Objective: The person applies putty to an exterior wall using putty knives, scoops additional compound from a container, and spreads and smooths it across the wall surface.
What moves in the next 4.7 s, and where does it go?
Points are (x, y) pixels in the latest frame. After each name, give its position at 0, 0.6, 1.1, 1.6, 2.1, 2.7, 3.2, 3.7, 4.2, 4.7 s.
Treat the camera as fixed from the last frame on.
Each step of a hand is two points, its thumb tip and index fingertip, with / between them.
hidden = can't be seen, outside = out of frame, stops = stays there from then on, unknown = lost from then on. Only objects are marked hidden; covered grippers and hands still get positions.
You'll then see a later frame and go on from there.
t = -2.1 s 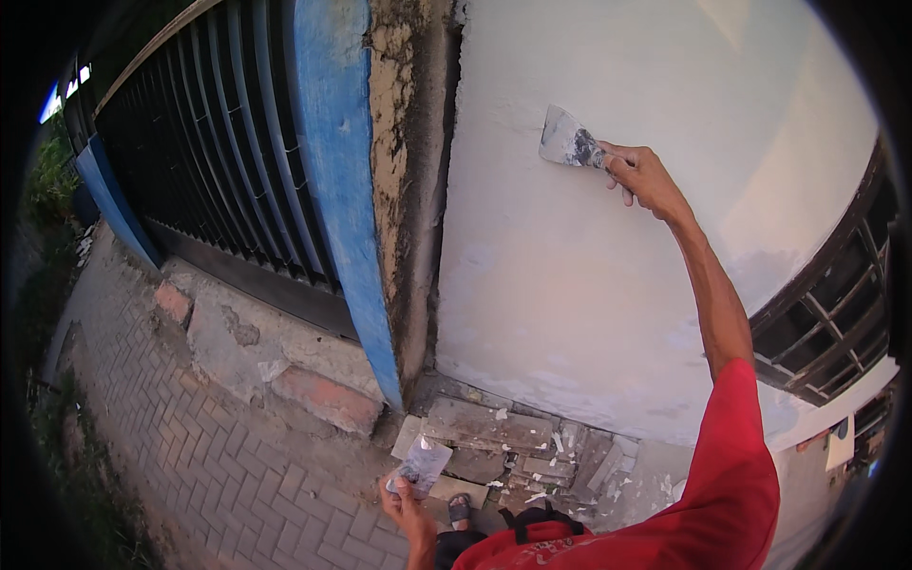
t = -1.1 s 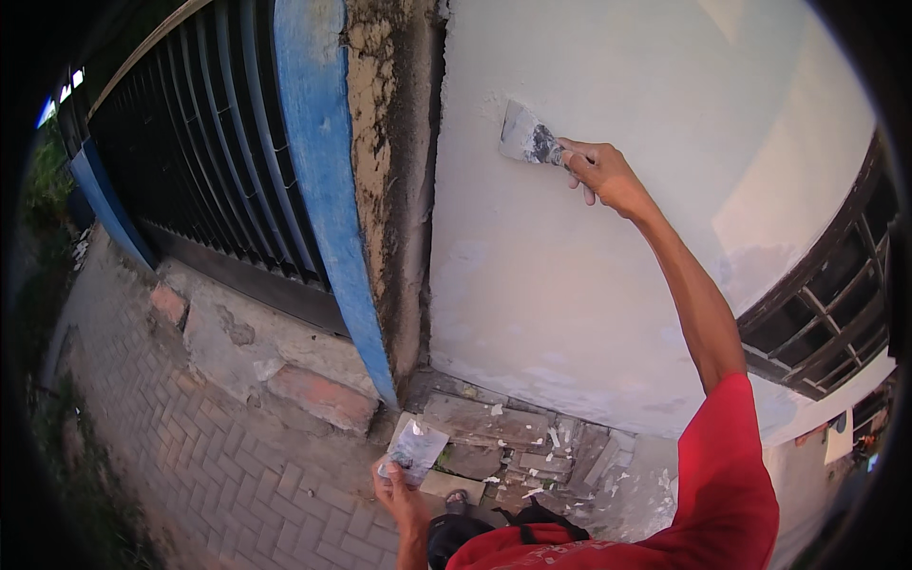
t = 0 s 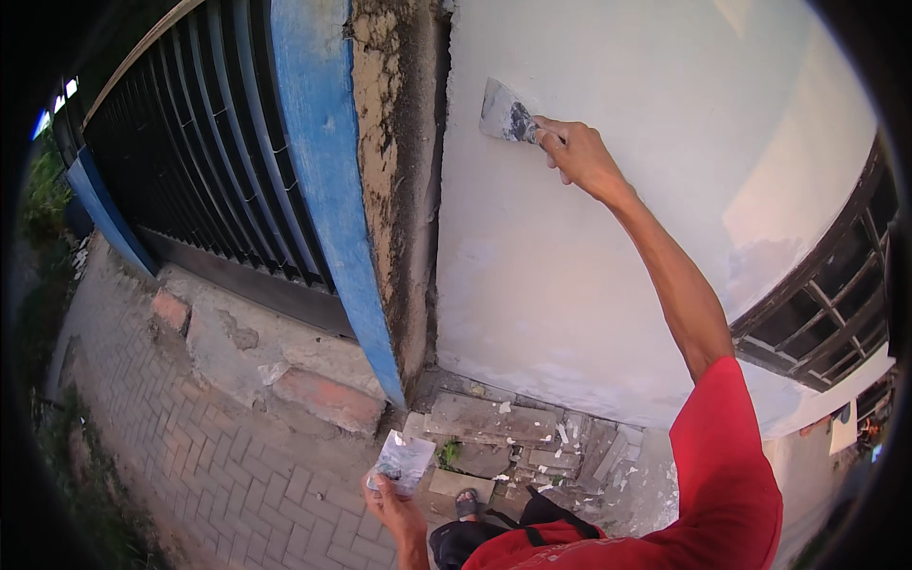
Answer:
putty knife with handle: (514, 120) (554, 101) (500, 97) (524, 132) (552, 207) (519, 225) (553, 223) (571, 186) (534, 175) (517, 175)
flat metal scraper blade: (402, 463) (409, 468) (390, 475) (389, 480) (389, 483) (402, 481) (382, 484) (402, 470) (446, 455) (397, 477)
left hand: (376, 478)/(383, 469) (384, 480)/(390, 471) (368, 489)/(374, 479) (364, 495)/(369, 484) (365, 499)/(371, 488) (375, 496)/(380, 484) (356, 499)/(363, 487) (377, 482)/(382, 471) (417, 464)/(425, 454) (369, 492)/(375, 481)
right hand: (546, 137)/(541, 125) (587, 116)/(577, 106) (539, 106)/(533, 98) (556, 146)/(551, 132) (579, 217)/(573, 208) (542, 239)/(538, 230) (574, 241)/(569, 237) (601, 209)/(598, 200) (559, 190)/(558, 178) (536, 198)/(531, 193)

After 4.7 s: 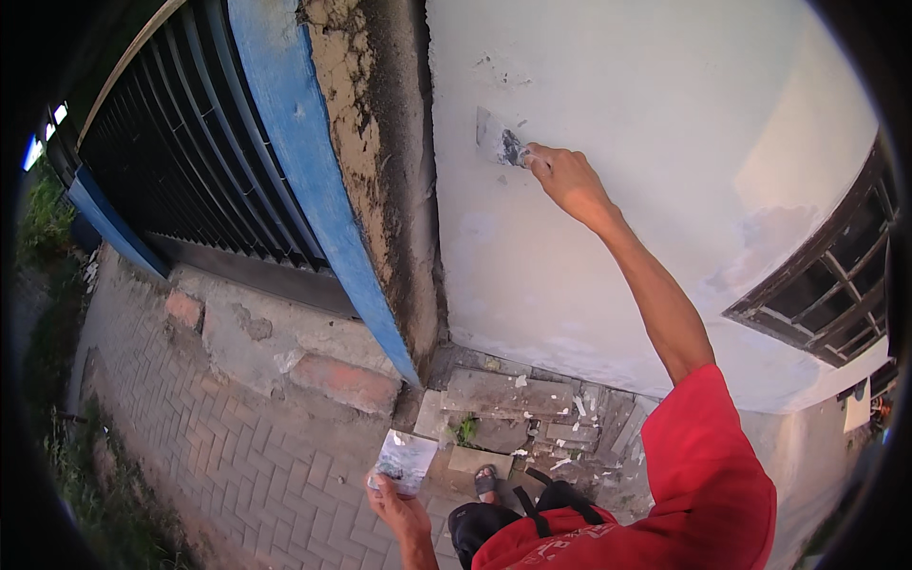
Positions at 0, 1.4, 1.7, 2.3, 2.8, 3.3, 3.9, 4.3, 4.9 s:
putty knife with handle: (509, 144) (618, 294) (639, 346) (603, 377) (549, 170) (535, 180) (526, 169) (521, 161) (556, 175)
flat metal scraper blade: (403, 463) (489, 407) (551, 403) (502, 393) (373, 402) (333, 396) (346, 397) (343, 399) (339, 407)
left hand: (376, 479)/(382, 468) (452, 413)/(463, 399) (513, 406)/(523, 394) (478, 401)/(469, 394) (348, 402)/(357, 402) (310, 393)/(321, 397) (323, 389)/(334, 395) (321, 391)/(331, 397) (316, 400)/(325, 405)
right hand: (530, 167)/(526, 162) (653, 320)/(623, 314) (668, 383)/(645, 362) (651, 397)/(619, 379) (542, 214)/(550, 171) (522, 216)/(537, 182) (518, 205)/(528, 171) (505, 191)/(530, 162) (564, 211)/(558, 175)

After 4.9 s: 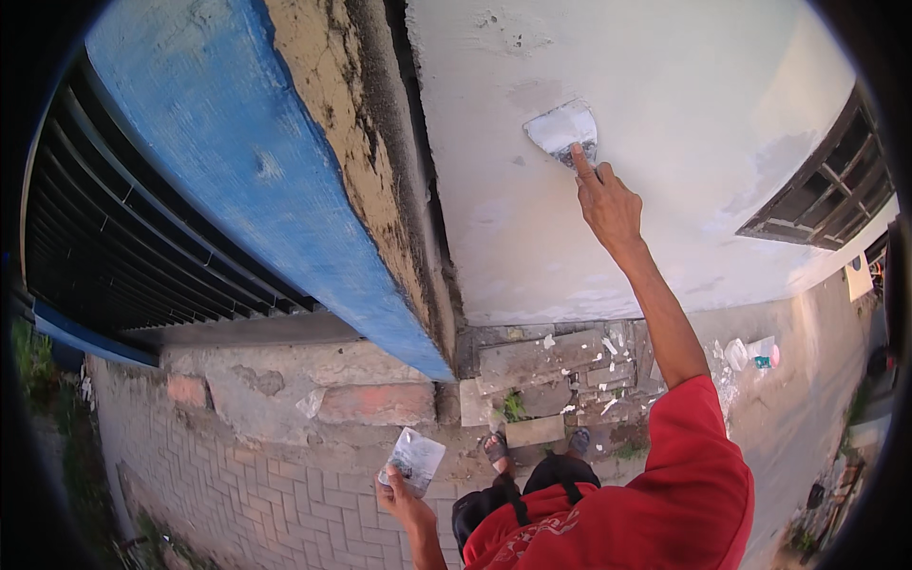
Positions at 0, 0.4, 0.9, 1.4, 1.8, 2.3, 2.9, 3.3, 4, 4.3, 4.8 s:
putty knife with handle: (570, 144) (558, 127) (534, 177) (568, 203) (523, 219) (553, 242) (567, 343) (604, 342) (529, 46) (554, 51) (518, 50)
flat metal scraper blade: (413, 463) (414, 465) (425, 474) (438, 477) (439, 477) (446, 462) (509, 367) (509, 367) (471, 406) (450, 421) (456, 424)
left hand: (388, 468)/(398, 467) (388, 470)/(401, 468) (401, 479)/(410, 477) (415, 481)/(426, 482) (414, 481)/(425, 481) (422, 466)/(430, 465) (483, 361)/(490, 350) (483, 359)/(481, 355) (446, 405)/(447, 404) (426, 425)/(428, 423) (436, 427)/(437, 426)
right hand: (585, 181)/(577, 145) (580, 172)/(564, 130) (565, 210)/(543, 184) (559, 244)/(563, 208) (523, 257)/(525, 220) (559, 277)/(560, 240) (595, 365)/(584, 336) (662, 335)/(636, 320) (583, 87)/(539, 51) (603, 96)/(559, 59) (590, 89)/(538, 57)

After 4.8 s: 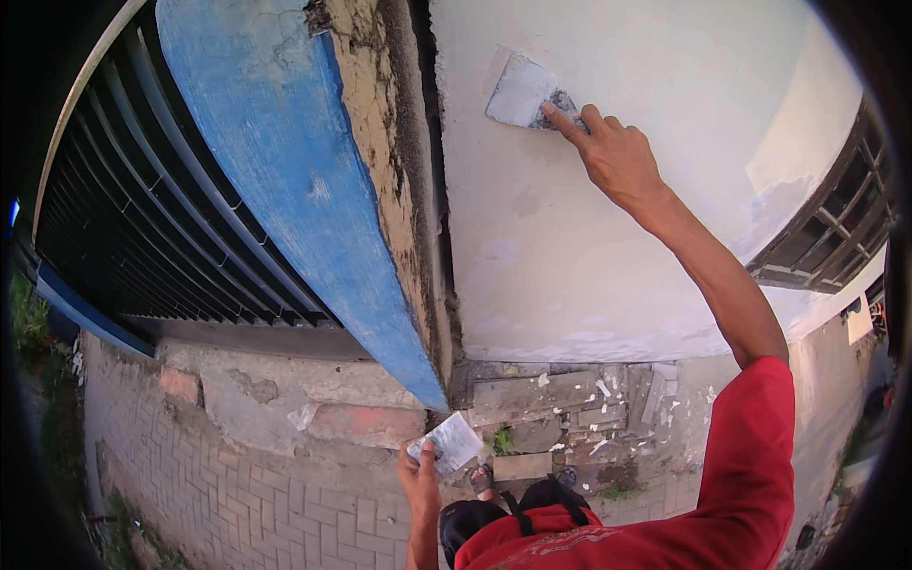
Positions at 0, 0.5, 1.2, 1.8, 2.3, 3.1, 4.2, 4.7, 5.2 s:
putty knife with handle: (537, 100) (552, 69) (544, 98) (549, 312) (559, 332) (601, 232) (553, 112) (555, 100) (610, 124)
flat metal scraper blade: (447, 445) (445, 455) (459, 440) (488, 365) (501, 359) (465, 391) (438, 499) (456, 531) outside
left hand: (428, 445)/(430, 444) (423, 454)/(423, 454) (435, 438)/(437, 437) (452, 357)/(459, 348) (469, 345)/(475, 338) (437, 385)/(436, 382) (419, 496)/(420, 495) (440, 535)/(439, 535) outside
right hand: (598, 140)/(554, 108) (565, 125)/(552, 80) (607, 127)/(558, 101) (599, 312)/(583, 340) (595, 352)/(582, 322) (665, 265)/(626, 239) (601, 156)/(561, 116) (603, 142)/(568, 105) (637, 152)/(619, 132)

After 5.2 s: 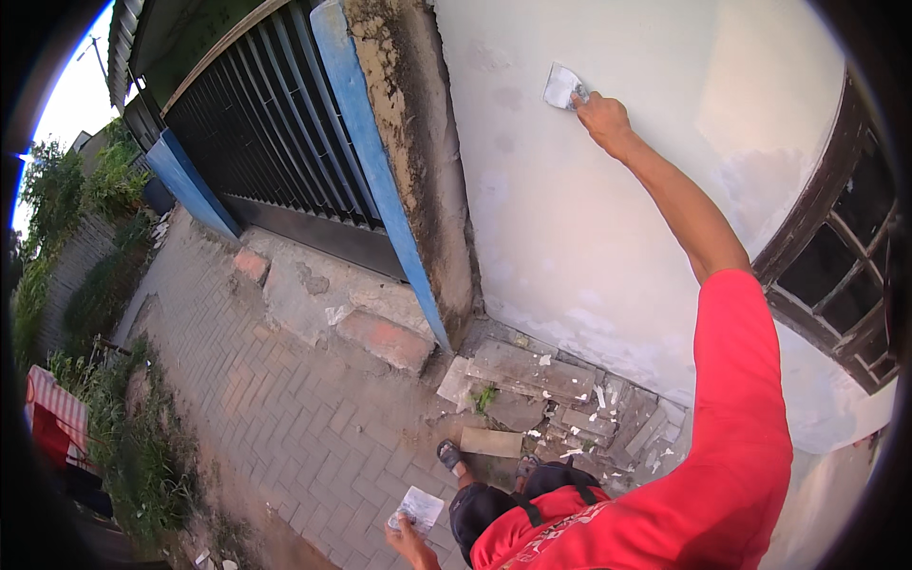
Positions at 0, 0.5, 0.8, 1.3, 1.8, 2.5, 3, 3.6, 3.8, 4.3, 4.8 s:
putty knife with handle: (569, 90) (717, 184) (778, 365) (733, 555) (745, 505) (745, 497) (721, 509) (636, 530) (608, 523) (552, 481) (572, 416)
flat metal scraper blade: (418, 512) outside outside (668, 569) (711, 519) (711, 500) (697, 545) (622, 563) (591, 556) (514, 521) (500, 429)
white rectangular plastic tub: (725, 478) (725, 478) (725, 478) (725, 478) (725, 478) (726, 480) (721, 508) (650, 523) (621, 514) (553, 482) (520, 392)
left hand: (401, 515)/(401, 514) outside outside outside (718, 503)/(713, 505) (715, 488)/(709, 490) (703, 524)/(698, 523) (629, 538)/(623, 534) (598, 533)/(591, 527) (528, 496)/(523, 487) (503, 411)/(502, 413)
right hand: (593, 112)/(580, 97) (730, 214)/(728, 206) (777, 395)/(779, 372) (729, 566)/(727, 567) (747, 514)/(742, 513) (748, 509)/(750, 502) (720, 521)/(720, 520) (644, 538)/(648, 535) (622, 529)/(623, 525) (579, 481)/(572, 476) (588, 435)/(581, 430)

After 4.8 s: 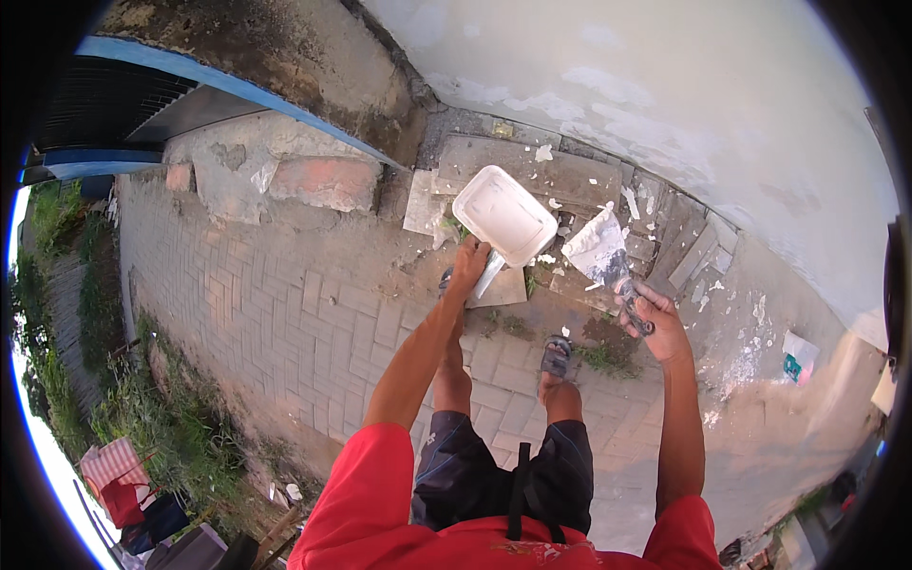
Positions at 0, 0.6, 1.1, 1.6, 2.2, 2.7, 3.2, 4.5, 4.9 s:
putty knife with handle: (606, 258) (542, 229) outside hidden hidden hidden hidden hidden hidden
flat metal scraper blade: (487, 272) (468, 201) (326, 68) hidden hidden hidden (113, 86) (134, 81) (146, 74)
white rectangular plastic tub: (504, 215) (471, 142) stops
left hand: (485, 243)/(486, 245) (460, 186)/(458, 196) (292, 63)/(307, 54) unknown
right hand: (640, 300)/(624, 282) (556, 265)/(543, 256) (494, 67)/(513, 17) unknown

